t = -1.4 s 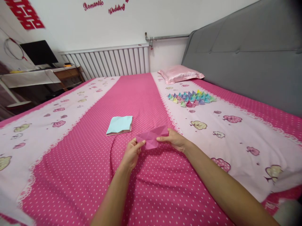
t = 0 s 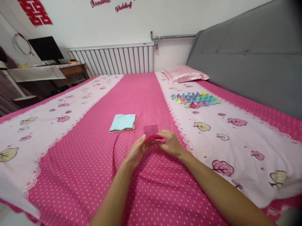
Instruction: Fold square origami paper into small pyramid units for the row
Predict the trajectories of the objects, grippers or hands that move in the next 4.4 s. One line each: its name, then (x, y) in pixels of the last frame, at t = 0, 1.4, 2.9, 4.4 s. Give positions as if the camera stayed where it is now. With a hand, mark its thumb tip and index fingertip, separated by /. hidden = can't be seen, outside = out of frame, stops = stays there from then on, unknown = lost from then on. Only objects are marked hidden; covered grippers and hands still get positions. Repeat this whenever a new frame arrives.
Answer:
pink origami paper: (152, 134) (157, 141) (154, 140) (150, 137)
left hand: (147, 136)/(153, 136) (161, 143)/(163, 147) (152, 137)/(154, 143) (145, 136)/(143, 135)
right hand: (154, 141)/(150, 139) (158, 132)/(156, 129) (158, 133)/(158, 135) (158, 148)/(155, 124)

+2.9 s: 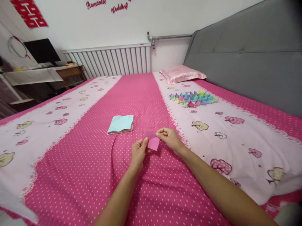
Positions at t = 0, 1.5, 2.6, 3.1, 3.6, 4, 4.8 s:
pink origami paper: (152, 141) (148, 138) (148, 142) (152, 136) (147, 133) (141, 134) (143, 135)
left hand: (150, 138)/(152, 144) (143, 138)/(141, 136) (144, 139)/(143, 136) (149, 140)/(150, 133) (147, 138)/(150, 136) (141, 136)/(142, 135) (148, 141)/(150, 141)
right hand: (155, 134)/(156, 135) (156, 149)/(152, 125) (156, 140)/(151, 137) (156, 133)/(157, 133) (153, 135)/(153, 132) (157, 139)/(153, 123) (156, 140)/(151, 138)

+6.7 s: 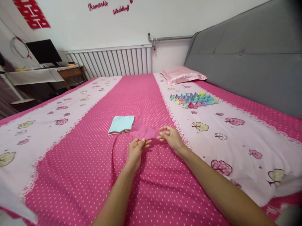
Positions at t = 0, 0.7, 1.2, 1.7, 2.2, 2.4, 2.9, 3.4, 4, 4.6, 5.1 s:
pink origami paper: (144, 133) (137, 129) (149, 132) (148, 134) (149, 138) (148, 138) (146, 135) (148, 135) (147, 135) (149, 136) (146, 131)
left hand: (147, 138)/(142, 142) (138, 136)/(136, 137) (140, 140)/(140, 135) (143, 142)/(142, 136) (146, 139)/(146, 134) (147, 141)/(146, 134) (150, 143)/(150, 134) (152, 142)/(145, 129) (152, 142)/(148, 145) (153, 142)/(151, 144) (145, 138)/(143, 139)
right hand: (160, 133)/(159, 131) (155, 137)/(157, 126) (152, 142)/(155, 122) (156, 140)/(149, 134) (157, 140)/(150, 138) (157, 140)/(150, 138) (154, 137)/(154, 139) (155, 137)/(160, 132) (158, 130)/(160, 125) (154, 135)/(154, 136) (158, 130)/(155, 134)

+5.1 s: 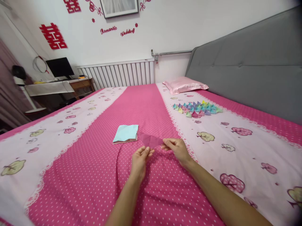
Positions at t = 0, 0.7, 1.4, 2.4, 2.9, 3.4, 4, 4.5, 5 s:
pink origami paper: (151, 141) (159, 152) (162, 152) (158, 155) (160, 153) (159, 156) (159, 156) stops
left hand: (151, 148)/(148, 149) (155, 150)/(155, 152) (157, 150)/(157, 150) (158, 154)/(158, 144) (153, 156)/(158, 145) (156, 163)/(156, 151) (155, 161)/(155, 152) (155, 158)/(156, 155) (152, 156)/(153, 159)
right hand: (163, 140)/(160, 144) (160, 146)/(158, 142) (158, 152)/(156, 141) (163, 151)/(155, 148) (166, 150)/(157, 147) (159, 173)/(157, 150) (158, 178)/(156, 148) (167, 175)/(163, 150) (166, 157)/(163, 150)

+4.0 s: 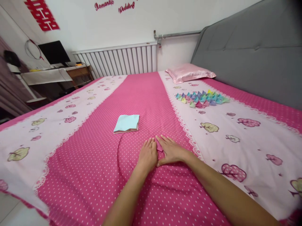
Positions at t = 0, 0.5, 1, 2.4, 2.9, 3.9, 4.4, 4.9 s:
pink origami paper: (159, 145) (160, 144) (159, 143) (160, 143) (159, 143) (156, 137) stops
left hand: (155, 150)/(156, 142) (155, 148)/(156, 144) (152, 145)/(153, 148) (150, 145)/(154, 141) (149, 148)/(154, 141) (157, 142)/(158, 145) (156, 141)/(158, 144) (156, 141)/(158, 141)
right hand: (158, 167)/(156, 137) (167, 163)/(163, 139) (167, 147)/(163, 140) (167, 141)/(163, 139) (169, 142)/(160, 138) (160, 141)/(159, 126) (162, 139)/(158, 127) (159, 139)/(158, 138)

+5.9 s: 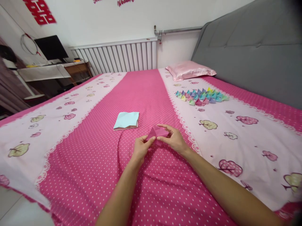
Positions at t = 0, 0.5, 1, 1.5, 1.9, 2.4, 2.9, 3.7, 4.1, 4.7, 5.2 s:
pink origami paper: (157, 132) (157, 136) (157, 135) (152, 134) (154, 135) (152, 136) (150, 136) (159, 136) stops
left hand: (156, 138)/(156, 140) (155, 137)/(156, 141) (151, 135)/(155, 139) (157, 139)/(155, 136) (157, 140)/(155, 137) (158, 140)/(156, 135) (155, 137)/(155, 138) (155, 138)/(154, 136) (154, 138)/(155, 137) (157, 139)/(153, 137) (157, 139)/(158, 139)
right hand: (158, 138)/(157, 125) (160, 136)/(158, 126) (163, 133)/(160, 124) (161, 136)/(157, 133) (159, 139)/(156, 132) (159, 137)/(157, 137) (160, 135)/(157, 135) (161, 134)/(159, 130) (162, 137)/(158, 136) (160, 139)/(161, 133) (159, 140)/(159, 134)

